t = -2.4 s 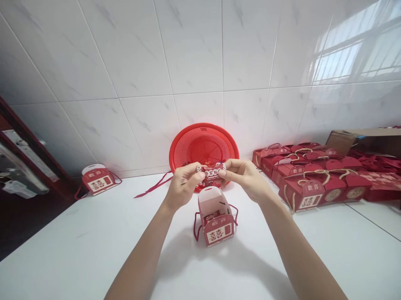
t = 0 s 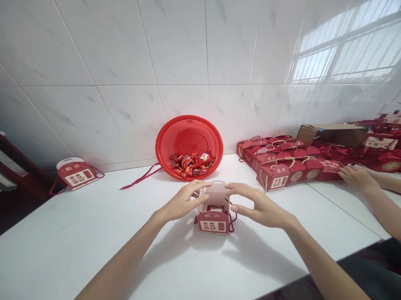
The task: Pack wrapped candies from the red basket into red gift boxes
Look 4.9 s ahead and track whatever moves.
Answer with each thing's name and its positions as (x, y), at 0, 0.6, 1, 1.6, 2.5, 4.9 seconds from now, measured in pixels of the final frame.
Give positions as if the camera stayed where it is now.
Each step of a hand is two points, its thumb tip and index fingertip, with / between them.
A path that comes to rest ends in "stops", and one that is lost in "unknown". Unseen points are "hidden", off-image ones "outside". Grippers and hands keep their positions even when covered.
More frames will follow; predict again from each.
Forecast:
red gift box with cord handles: (214, 212) (218, 223) (219, 221) (218, 218) (252, 218) hidden
left hand: (209, 195)/(214, 184) (216, 204)/(210, 181) (211, 201)/(211, 195) (214, 209)/(214, 199) (285, 187)/(266, 169) (69, 177)/(58, 169)
right hand: (230, 208)/(222, 199) (219, 215)/(212, 205) (220, 207)/(219, 189) (226, 202)/(228, 207) (254, 181)/(249, 168) unknown

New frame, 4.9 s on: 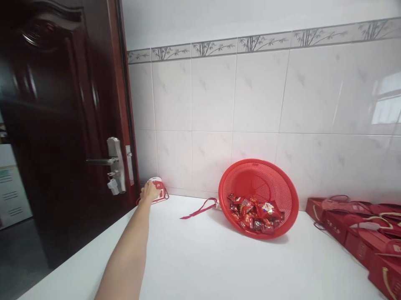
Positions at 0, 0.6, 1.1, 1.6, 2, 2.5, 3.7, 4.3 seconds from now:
red gift box with cord handles: (157, 190) (169, 194) (287, 290) outside outside outside (274, 291) (278, 293)
left hand: (158, 192)/(154, 184) (168, 189)/(169, 188) (267, 283)/(280, 290) outside (302, 298)/outside outside/(255, 247) unknown

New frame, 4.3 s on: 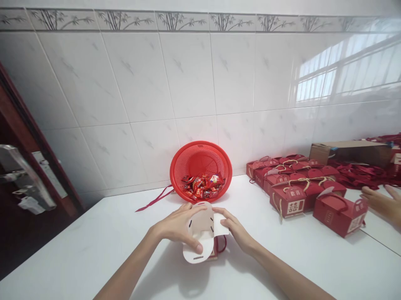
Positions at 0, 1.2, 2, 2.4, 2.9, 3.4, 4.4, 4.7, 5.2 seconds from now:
red gift box with cord handles: (204, 236) (207, 244) stops
bunch of red wrapped candies: hidden hidden (185, 167) (213, 179) (221, 177) (227, 173) stops
left hand: (197, 251)/(206, 207) (188, 182)/(191, 176) (186, 169)/(187, 163) (189, 164)/(185, 156) (206, 178)/(210, 175) (199, 189)/(204, 185) (189, 202)/(199, 195) (192, 198)/(199, 197) (196, 179)/(200, 177)
right hand: (220, 222)/(211, 209) (230, 204)/(223, 202) (222, 192)/(222, 190) (214, 175)/(216, 173) (223, 170)/(223, 172) (225, 168)/(225, 170) stops

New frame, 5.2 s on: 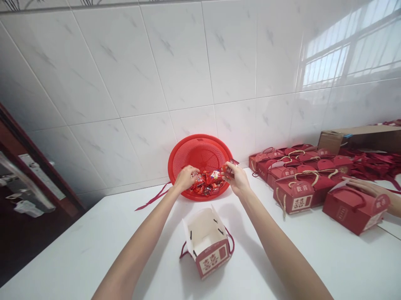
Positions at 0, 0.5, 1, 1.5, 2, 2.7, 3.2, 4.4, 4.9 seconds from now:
left hand: (195, 175)/(199, 173) (202, 181)/(205, 181) (200, 191)/(207, 191) (205, 190)/(205, 192) (191, 169)/(195, 164) (200, 190)/(204, 191) (199, 187)/(202, 189) (197, 165)/(202, 160) (209, 182)/(215, 180)

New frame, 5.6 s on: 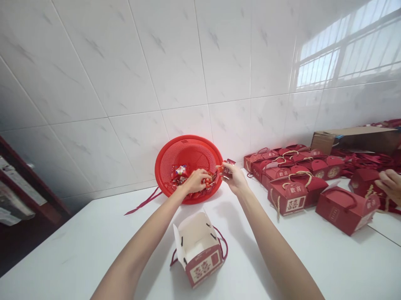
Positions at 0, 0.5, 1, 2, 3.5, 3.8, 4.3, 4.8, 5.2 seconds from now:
red gift box with cord handles: (199, 252) (199, 252) (199, 252) (199, 252) (199, 252) (200, 254) (203, 245) (213, 244) (213, 244)
bunch of red wrapped candies: (226, 169) (226, 169) (221, 173) (227, 173) (209, 173) (189, 208) (198, 203) (207, 207) (215, 185)
left hand: (205, 183)/(211, 180) (213, 175)/(215, 173) (215, 167)/(218, 168) (184, 194)/(185, 184) (194, 188)/(193, 186) (183, 234)/(189, 236) (184, 234)/(203, 222) (197, 222)/(206, 221) (196, 175)/(199, 172)
right hand: (222, 163)/(223, 165) (223, 163)/(223, 165) (217, 168)/(220, 168) (226, 166)/(227, 165) (206, 168)/(207, 168) (186, 208)/(197, 207) (195, 212)/(200, 214) (202, 216)/(202, 222) (208, 192)/(208, 197)

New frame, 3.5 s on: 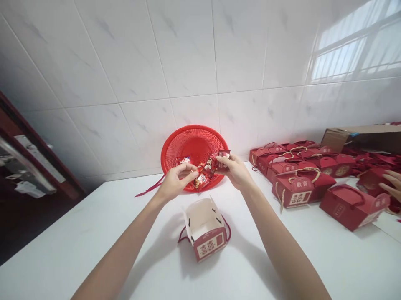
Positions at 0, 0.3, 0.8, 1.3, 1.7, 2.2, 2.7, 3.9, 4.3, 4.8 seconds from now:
red gift box with cord handles: (206, 232) (206, 235) (210, 227) (219, 227) (219, 227) (219, 227) (219, 227) (219, 230) (218, 230) (223, 232)
bunch of red wrapped candies: (217, 162) (198, 193) (206, 189) (215, 193) (224, 173) (241, 157) (241, 158) hidden hidden hidden
left hand: (202, 176)/(200, 174) (191, 216)/(196, 219) (192, 216)/(209, 207) (204, 207)/(211, 207) (201, 165)/(204, 162) (207, 164)/(206, 163) (218, 196)/(219, 190) (213, 215)/(216, 206) (215, 209)/(219, 216) (229, 239)/(222, 196)
right hand: (214, 157)/(215, 157) (195, 192)/(205, 192) (203, 197)/(208, 199) (210, 201)/(210, 206) (218, 178)/(217, 184) (234, 161)/(229, 161) (233, 162)/(230, 162) (231, 212)/(230, 187) (234, 210)/(225, 203) (228, 220)/(224, 198)

